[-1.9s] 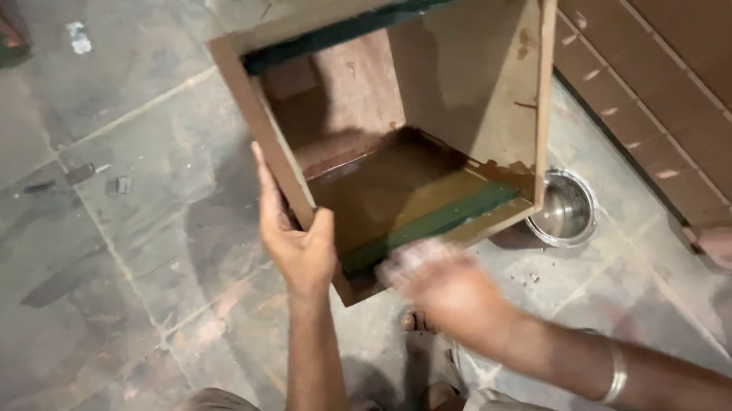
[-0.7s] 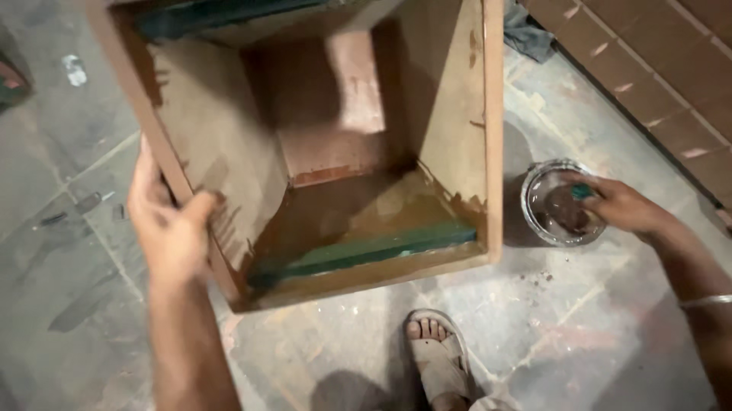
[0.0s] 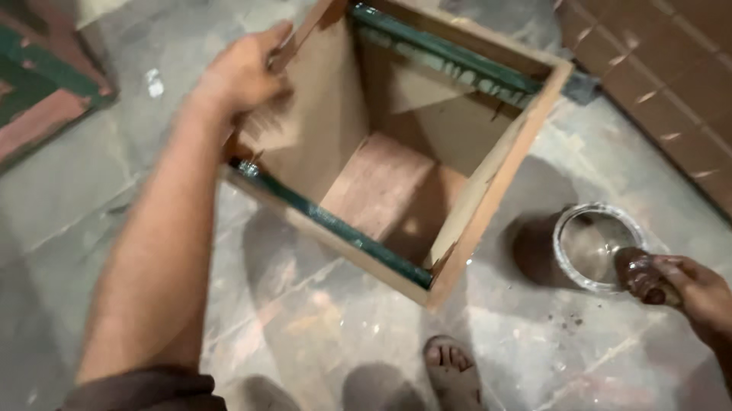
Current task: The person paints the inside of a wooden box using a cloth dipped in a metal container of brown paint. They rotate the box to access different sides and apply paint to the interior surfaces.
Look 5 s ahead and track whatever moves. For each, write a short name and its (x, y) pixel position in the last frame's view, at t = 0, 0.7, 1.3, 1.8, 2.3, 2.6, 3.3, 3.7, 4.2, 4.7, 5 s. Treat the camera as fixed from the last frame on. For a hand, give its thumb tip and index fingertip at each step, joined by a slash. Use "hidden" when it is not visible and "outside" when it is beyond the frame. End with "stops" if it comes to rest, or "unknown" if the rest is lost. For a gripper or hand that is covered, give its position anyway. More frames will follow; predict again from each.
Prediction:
open wooden box with green rails: (395, 148) (403, 123) (388, 106) (388, 136) (390, 189) (391, 182) (402, 211) (390, 210) (392, 204) (395, 212) (396, 211)
paint-soaked cloth wad: (640, 274) (636, 285) (635, 291) (645, 299) (567, 322) (576, 331) (342, 267) (362, 301) (359, 219) (356, 230) (437, 199)
left hand: (293, 98)/(293, 42) (324, 173)/(262, 129) (391, 199)/(382, 175) (395, 249)/(393, 237) (411, 337)/(408, 286) (293, 236)/(272, 205) (310, 284)/(278, 248) (310, 283)/(277, 251) (313, 294)/(280, 264) (313, 296)/(280, 267) (325, 290)/(291, 257)
right hand: (665, 267)/(654, 268) (656, 274)/(644, 269) (637, 292)/(641, 286) (644, 302)/(641, 288) (584, 338)/(566, 290) (590, 341)/(564, 295) (348, 286)/(336, 280) (392, 312)/(367, 309) (346, 231)/(350, 231) (346, 242)/(348, 240) (430, 228)/(433, 224)

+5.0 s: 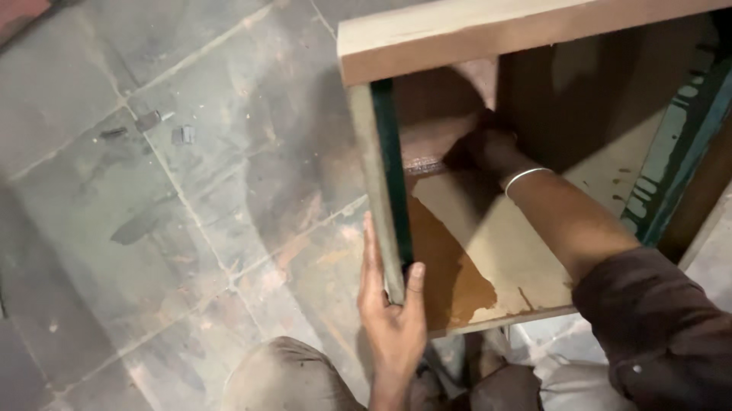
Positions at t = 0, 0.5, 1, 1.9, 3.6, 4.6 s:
open wooden box with green rails: (532, 166) (531, 156) (533, 157) (534, 154) (542, 149) (523, 150)
paint-soaked cloth wad: (480, 135) (554, 229) (495, 128) (529, 254) (466, 210) (401, 152)
left hand: (419, 261)/(367, 217) (428, 248)/(383, 206) (438, 252)/(392, 207) (438, 246)/(390, 203) (435, 247)/(387, 204) (435, 247)/(389, 218)
right hand: (469, 168)/(470, 163) (517, 202)/(514, 197) (485, 163)/(482, 162) (574, 262)/(529, 253) (476, 209)/(459, 203) (394, 155)/(394, 159)

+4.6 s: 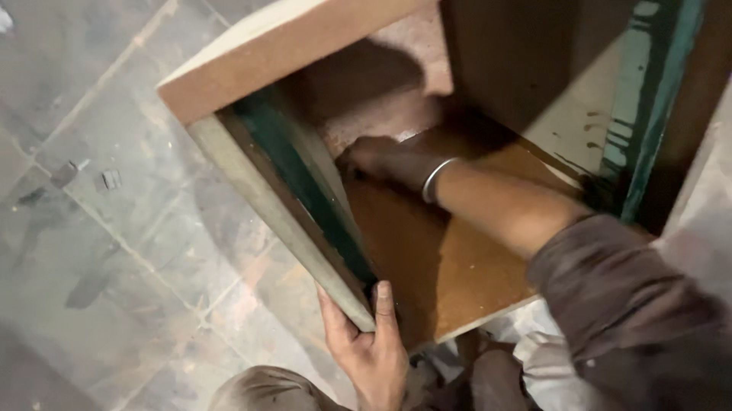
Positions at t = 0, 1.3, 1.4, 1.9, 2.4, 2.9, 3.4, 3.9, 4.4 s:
open wooden box with green rails: (457, 154) (463, 156) (463, 150) (481, 151) (439, 141) (447, 151) (435, 150) (448, 138) (454, 141)
paint-soaked cloth wad: (352, 163) (375, 226) (374, 230) (329, 107) (303, 155) (330, 145) (333, 148) (357, 226) (353, 157)
left hand: (383, 287)/(330, 263) (376, 281)/(339, 258) (374, 282)/(336, 260) (382, 294)/(345, 271) (362, 285)/(325, 266) (375, 286)/(338, 262) (375, 284)/(332, 260) (371, 277)/(338, 257) (379, 276)/(339, 253)
right hand: (345, 169)/(348, 171) (374, 237)/(347, 204) (376, 244)/(347, 213) (299, 117)/(277, 90) (344, 192)/(302, 146) (326, 138)/(318, 137) (336, 161)/(322, 134) (382, 259)/(372, 247) (354, 166)/(352, 170)

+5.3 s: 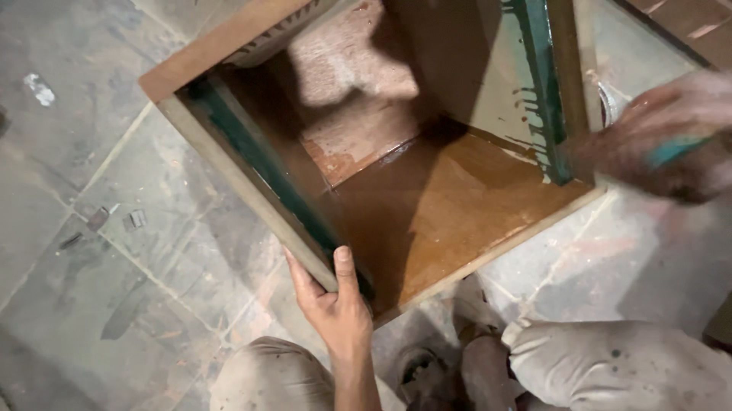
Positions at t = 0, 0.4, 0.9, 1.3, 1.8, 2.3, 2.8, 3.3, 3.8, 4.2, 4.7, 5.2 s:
open wooden box with green rails: (395, 126) (396, 121) (392, 116) (402, 138) (390, 122) (371, 73) outside outside outside outside outside outside
paint-soaked cloth wad: (640, 160) (455, 162) (336, 163) (318, 155) (332, 191) (725, 13) (611, 92) (586, 104) (580, 108) (576, 118) (574, 111) (570, 111)
left hand: (342, 249)/(294, 228) (343, 249)/(295, 227) (340, 254)/(300, 235) (345, 264)/(312, 250) (338, 249)/(296, 232) (294, 153)/(234, 127) (233, 21)/outside outside (332, 106)/(236, 111) outside (298, 19)/outside (403, 131)/(393, 77)

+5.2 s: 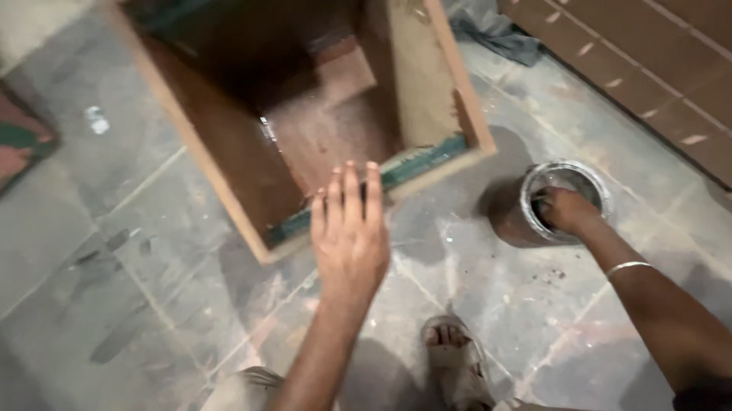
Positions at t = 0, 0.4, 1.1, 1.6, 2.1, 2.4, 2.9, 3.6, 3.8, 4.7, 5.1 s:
open wooden box with green rails: (309, 103) (306, 121) (308, 140) (319, 153) (321, 155) (338, 154) (369, 150) (359, 155) (362, 158) (363, 159) (374, 162)
paint-soaked cloth wad: (542, 205) (536, 198) (596, 205) (581, 192) (568, 187) (602, 204) (440, 219) (323, 263) (426, 219) (403, 162) (424, 192)
left hand: (366, 212)/(360, 170) (330, 268)/(316, 263) (338, 248)/(351, 234) (347, 254)/(353, 240) (346, 255)/(358, 242) (347, 259)/(367, 238) (384, 277)/(386, 263) (376, 279)/(380, 261) (381, 278)/(381, 265) (382, 272)/(387, 258) (390, 281)/(396, 269)
right hand: (540, 207)/(539, 193) (541, 204)/(539, 198) (612, 186)/(597, 192) (580, 182)/(569, 182) (564, 194)/(563, 186) (607, 186)/(598, 187) (459, 234)/(424, 193) (358, 277)/(327, 264) (431, 246)/(404, 230) (421, 178)/(408, 167) (423, 192)/(421, 189)

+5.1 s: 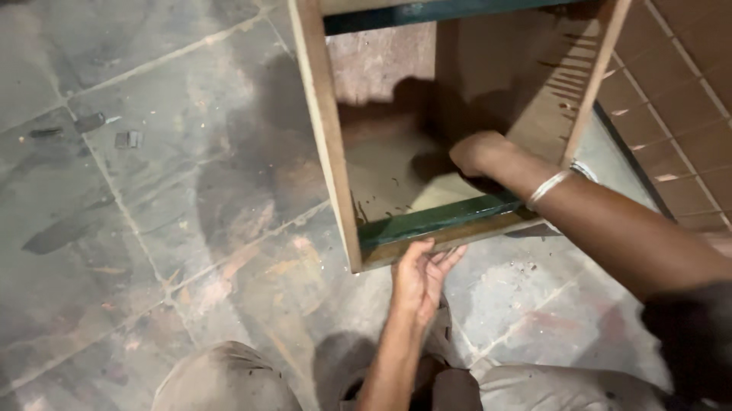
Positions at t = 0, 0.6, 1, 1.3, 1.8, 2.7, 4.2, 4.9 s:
open wooden box with green rails: (446, 120) (435, 124) (459, 116) (452, 122) (448, 124) (452, 137) (459, 122) (463, 113)
paint-soaked cloth wad: (467, 166) (442, 141) (423, 111) (344, 147) (350, 133) (357, 137) (407, 148) (389, 136)
left hand: (429, 240)/(433, 231) (431, 241)/(437, 234) (435, 255)/(440, 255) (435, 258)/(439, 251) (438, 255)/(442, 248) (436, 253)/(443, 252) (424, 248)/(431, 246) (433, 247)/(439, 244)
right hand: (468, 165)/(462, 162) (450, 155)/(450, 156) (413, 138)/(409, 138) (405, 132)/(400, 131) (389, 139)/(378, 138) (365, 157)/(348, 152) (424, 153)/(408, 151) (415, 163)/(400, 164)

